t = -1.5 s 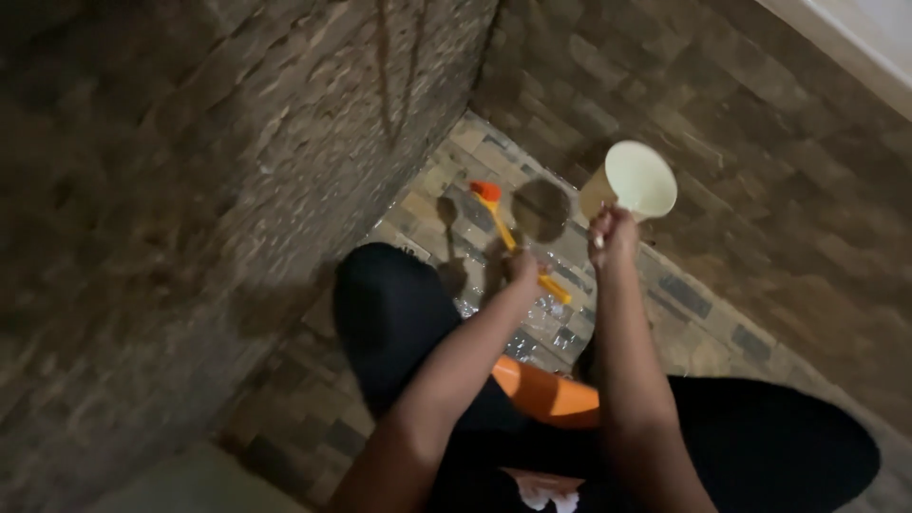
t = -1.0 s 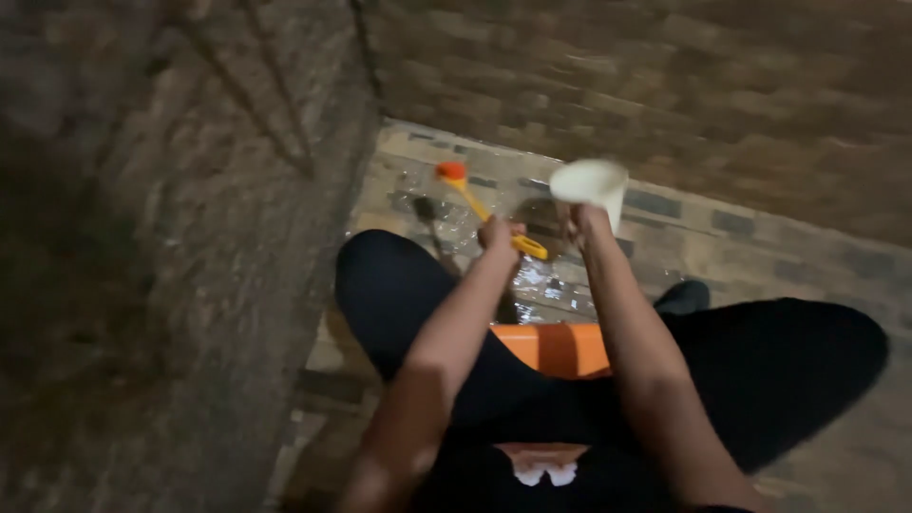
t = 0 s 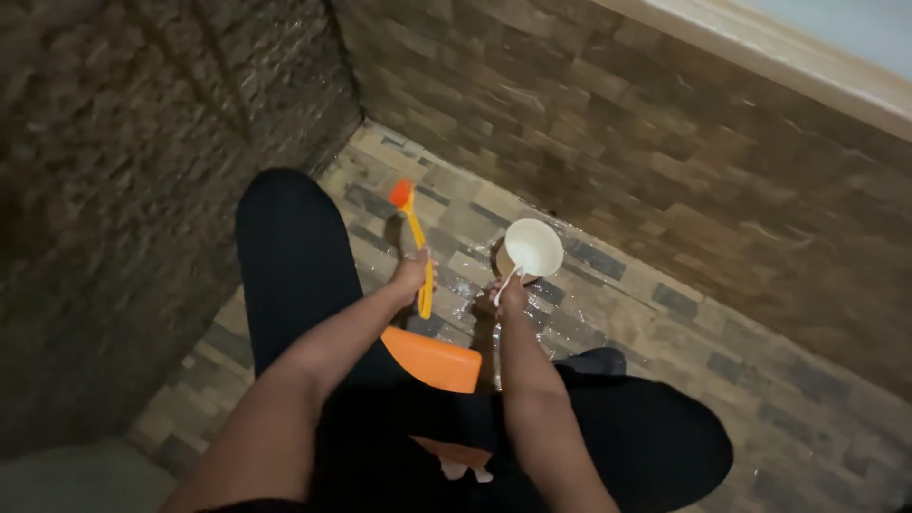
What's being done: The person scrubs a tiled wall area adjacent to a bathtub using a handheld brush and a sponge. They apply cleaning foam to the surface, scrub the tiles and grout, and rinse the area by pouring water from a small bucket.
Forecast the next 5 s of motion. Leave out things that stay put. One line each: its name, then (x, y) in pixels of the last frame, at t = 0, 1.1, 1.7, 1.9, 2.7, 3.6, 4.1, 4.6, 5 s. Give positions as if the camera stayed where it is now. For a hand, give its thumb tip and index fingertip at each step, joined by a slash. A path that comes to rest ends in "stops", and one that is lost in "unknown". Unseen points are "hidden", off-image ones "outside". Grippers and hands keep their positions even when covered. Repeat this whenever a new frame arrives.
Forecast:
yellow scrub brush with orange bristles: (420, 244) (490, 251) (466, 204) (491, 200) (440, 174) (501, 202) (500, 200) (486, 191) (524, 212)
white plastic water dipper: (532, 251) (492, 213) stops
left hand: (426, 243)/(435, 258) (439, 127)/(438, 142) (423, 95)/(430, 109) (390, 100)/(406, 107) (346, 111)/(375, 113) (366, 106)/(392, 117) (369, 102)/(394, 109) (371, 102)/(395, 113) (378, 108)/(402, 119)
right hand: (521, 262)/(501, 275) (491, 231)/(488, 236) (460, 207)/(465, 187) (479, 194)/(483, 177) (419, 169)/(431, 167) (486, 190)/(487, 178) (484, 194)/(488, 181) (466, 181)/(474, 174) (503, 200)/(505, 182)

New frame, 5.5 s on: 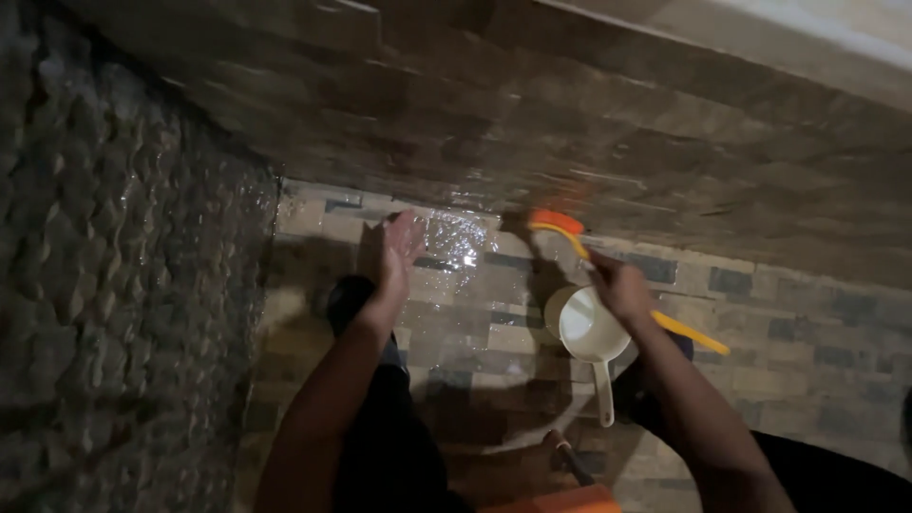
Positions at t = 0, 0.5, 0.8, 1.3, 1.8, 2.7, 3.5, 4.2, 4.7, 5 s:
yellow scrub brush with orange bristles: (617, 286) (606, 283) (459, 247) (593, 252) (534, 247) (574, 256) (650, 291) (653, 320) (659, 325) (569, 308)
left hand: (384, 222)/(408, 210) (376, 222)/(396, 209) (351, 242)/(364, 226) (353, 239)/(375, 221) (379, 224)/(397, 213) (390, 228)/(408, 214) (412, 210)/(447, 210) (452, 207)/(483, 212) (467, 230)/(469, 212) (446, 173)/(467, 215)
right hand: (579, 269)/(578, 247) (569, 267)/(568, 248) (435, 246)/(439, 234) (562, 254)/(567, 245) (504, 245)/(511, 239) (524, 252)/(529, 247) (599, 274)/(607, 272) (635, 304)/(645, 299) (642, 310)/(649, 312) (563, 275)/(554, 272)

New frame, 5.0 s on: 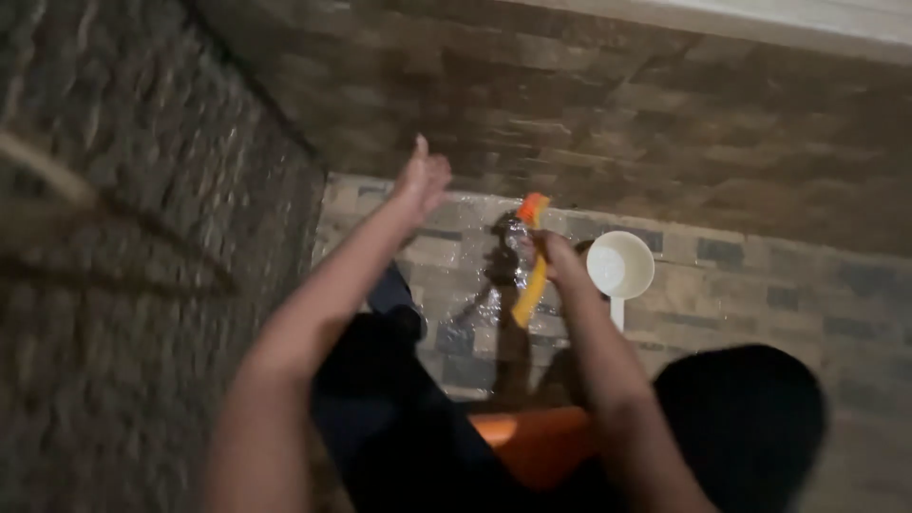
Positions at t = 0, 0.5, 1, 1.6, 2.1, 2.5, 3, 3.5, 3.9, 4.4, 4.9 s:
yellow scrub brush with orange bristles: (539, 259) (512, 215) (478, 195) (457, 208) (482, 205) (487, 208) (515, 215) (478, 226) (479, 218) (492, 224) (544, 224)
left hand: (416, 132)/(434, 167) (458, 215)/(446, 205) (407, 188)/(406, 175) (411, 194)/(409, 168) (419, 194)/(415, 177) (420, 192)/(420, 171) (418, 179)/(423, 158) (432, 177)/(440, 159) (444, 184)/(452, 142) (449, 169)/(458, 151) (449, 171)/(460, 154)
right hand: (532, 230)/(525, 229) (496, 221)/(491, 224) (469, 186)/(464, 188) (453, 207)/(448, 209) (454, 205)/(453, 205) (472, 214)/(463, 211) (498, 201)/(494, 200) (472, 209)/(469, 209) (477, 211)/(475, 211) (487, 216)/(483, 218) (564, 217)/(547, 218)

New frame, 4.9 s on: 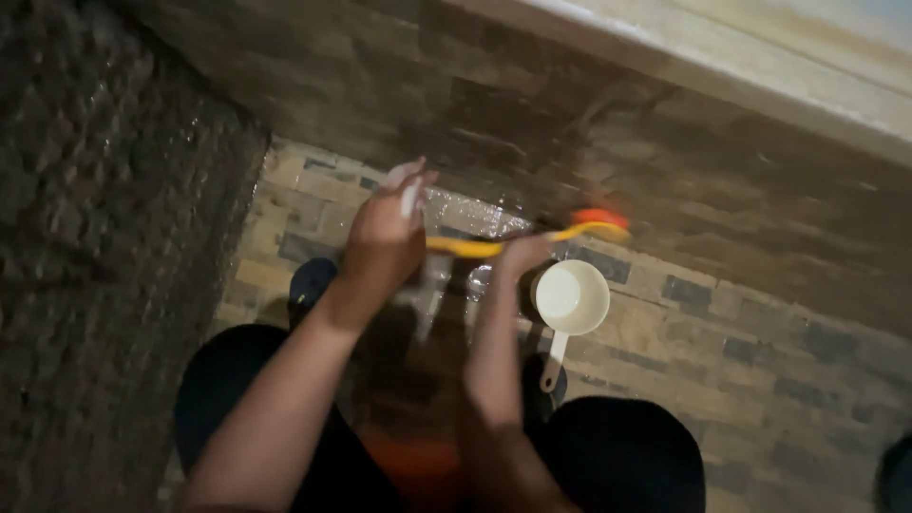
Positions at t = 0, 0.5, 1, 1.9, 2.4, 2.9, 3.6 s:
yellow scrub brush with orange bristles: (520, 244) (523, 244) (479, 232) (486, 241) (540, 237) (582, 220) (545, 268)
left hand: (414, 199)/(429, 179) (412, 206)/(430, 181) (425, 209)/(442, 178) (437, 204)/(456, 176) (447, 204)/(463, 180) (450, 211)/(467, 169) (420, 145)/(457, 152)
right hand: (542, 238)/(524, 236) (540, 237)/(523, 238) (487, 230)/(475, 235) (495, 232)/(498, 223) (546, 235)/(552, 231) (576, 218)/(577, 213) (537, 260)/(545, 266)

